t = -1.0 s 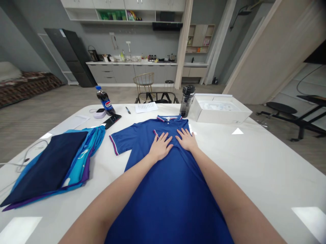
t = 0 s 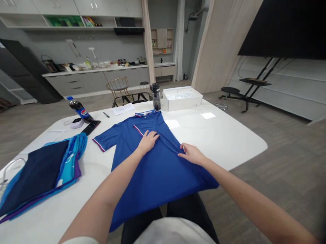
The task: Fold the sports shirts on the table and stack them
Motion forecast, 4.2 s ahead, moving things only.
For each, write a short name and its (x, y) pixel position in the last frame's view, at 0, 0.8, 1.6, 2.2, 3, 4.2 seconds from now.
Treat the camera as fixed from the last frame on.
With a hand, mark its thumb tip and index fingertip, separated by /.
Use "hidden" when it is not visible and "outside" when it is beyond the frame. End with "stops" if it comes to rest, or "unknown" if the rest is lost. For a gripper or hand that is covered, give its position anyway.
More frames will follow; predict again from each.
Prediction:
royal blue polo shirt: (155, 156) (154, 168) (143, 158) (151, 151) (147, 149) (147, 142)
left hand: (156, 140)/(160, 136) (161, 144)/(165, 144) (159, 173)/(161, 169) (140, 124)/(139, 122) (127, 123)/(126, 121) (139, 108)/(140, 109)
right hand: (179, 155)/(181, 150) (195, 199)/(190, 188) (170, 184)/(172, 183) (160, 122)/(160, 121) (155, 113)/(154, 109) unknown

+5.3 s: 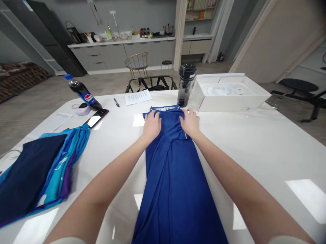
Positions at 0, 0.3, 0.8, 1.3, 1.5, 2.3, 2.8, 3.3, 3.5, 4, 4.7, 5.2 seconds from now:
royal blue polo shirt: (173, 163) (172, 165) (173, 169) (171, 179) (170, 186) (171, 223) (176, 223) (174, 215) (175, 223) (175, 229) (171, 153) (171, 154)
left hand: (161, 119)/(159, 112) (166, 135)/(162, 126) (164, 152)/(166, 143) (163, 162)/(161, 149) (161, 164)/(161, 155) outside outside outside outside outside (154, 157)/(149, 152) (158, 143)/(157, 139)
right hand: (180, 118)/(182, 112) (171, 135)/(173, 127) (172, 135)/(173, 127) (172, 149)/(172, 146) (168, 176)/(167, 174) (155, 216)/(149, 215) (185, 221)/(178, 215) outside outside outside (190, 152)/(196, 148) (191, 142)/(193, 142)

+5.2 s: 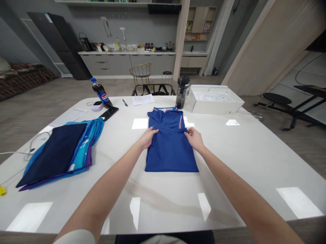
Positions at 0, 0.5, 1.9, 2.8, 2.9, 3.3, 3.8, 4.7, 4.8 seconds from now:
royal blue polo shirt: (170, 140) (169, 125) (166, 128) (168, 129) (168, 129) (167, 155) (167, 162) (227, 155) (240, 153)
left hand: (161, 130)/(160, 128) (157, 103)/(158, 103) (160, 126)/(159, 121) (150, 145)/(147, 139) (150, 147)/(149, 141) (143, 185)/(145, 171) (156, 149)/(154, 138) (227, 147)/(219, 139) (240, 150)/(232, 142)
right hand: (185, 132)/(187, 133) (182, 101)/(184, 103) (170, 125)/(170, 121) (188, 144)/(190, 141) (189, 147)/(189, 145) (198, 186)/(197, 188) (181, 145)/(186, 144) (243, 147)/(243, 142) (258, 147)/(258, 143)

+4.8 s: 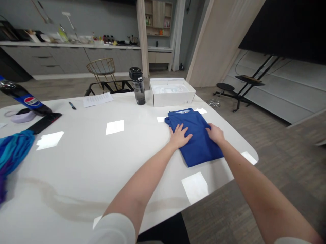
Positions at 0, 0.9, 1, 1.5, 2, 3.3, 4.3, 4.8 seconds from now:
royal blue polo shirt: (195, 137) (211, 132) stops
navy T-shirt with patterned shoulders: outside outside outside outside outside outside (119, 164) (118, 164)
left hand: (191, 135)/(187, 129) (105, 158)/(111, 154) (76, 161)/(83, 154) outside outside outside (123, 136)/(119, 128) (131, 129)/(132, 128)
right hand: (207, 129)/(208, 125) (113, 161)/(112, 161) (96, 162)/(97, 160) (59, 165)/(68, 161) (60, 170)/(67, 165) (64, 162)/(69, 159) (122, 184)/(121, 174) (106, 216)/(111, 210)

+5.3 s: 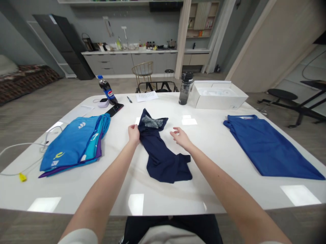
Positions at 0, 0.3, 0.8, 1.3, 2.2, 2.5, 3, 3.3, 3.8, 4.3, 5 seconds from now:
navy T-shirt with patterned shoulders: (160, 150) (160, 153) (160, 153) (163, 145) (168, 134) (167, 132) (167, 127) (168, 130) (161, 142) (163, 143) (163, 147)
left hand: (139, 123)/(138, 121) (147, 126)/(142, 117) (150, 126)/(149, 125) unknown
right hand: (171, 132)/(173, 129) (158, 131)/(158, 127) (155, 127)/(156, 125) (182, 120)/(182, 121) (185, 112)/(186, 109) (183, 111)/(185, 108) (180, 142)/(181, 143) (182, 146)/(183, 146) (172, 176)/(173, 162) (184, 163)/(180, 157) (160, 183)/(166, 167)

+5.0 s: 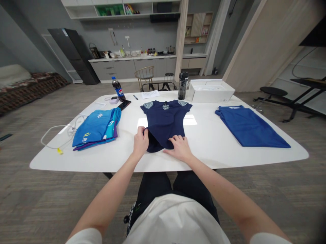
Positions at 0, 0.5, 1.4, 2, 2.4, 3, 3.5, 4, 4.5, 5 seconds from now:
navy T-shirt with patterned shoulders: (166, 123) (167, 121) (171, 136) (171, 137) (171, 139) (170, 137) (170, 135) (171, 132) (166, 131) (166, 134)
left hand: (146, 129)/(147, 130) (141, 129)/(142, 129) (158, 145)/(157, 145) (163, 128)/(160, 121) (156, 116)/(153, 112) (155, 109)/(151, 107) (170, 101)/(171, 101) (175, 101)/(176, 101) (159, 97)/(159, 99) (160, 103)/(159, 105)
right hand: (164, 150)/(169, 141) (200, 137)/(195, 132) (195, 142)/(195, 141) (183, 127)/(183, 121) (189, 115)/(194, 112) (178, 108)/(182, 105) (191, 103)/(194, 105) (191, 101)/(191, 104) (162, 96)/(162, 99) (169, 101)/(169, 101)

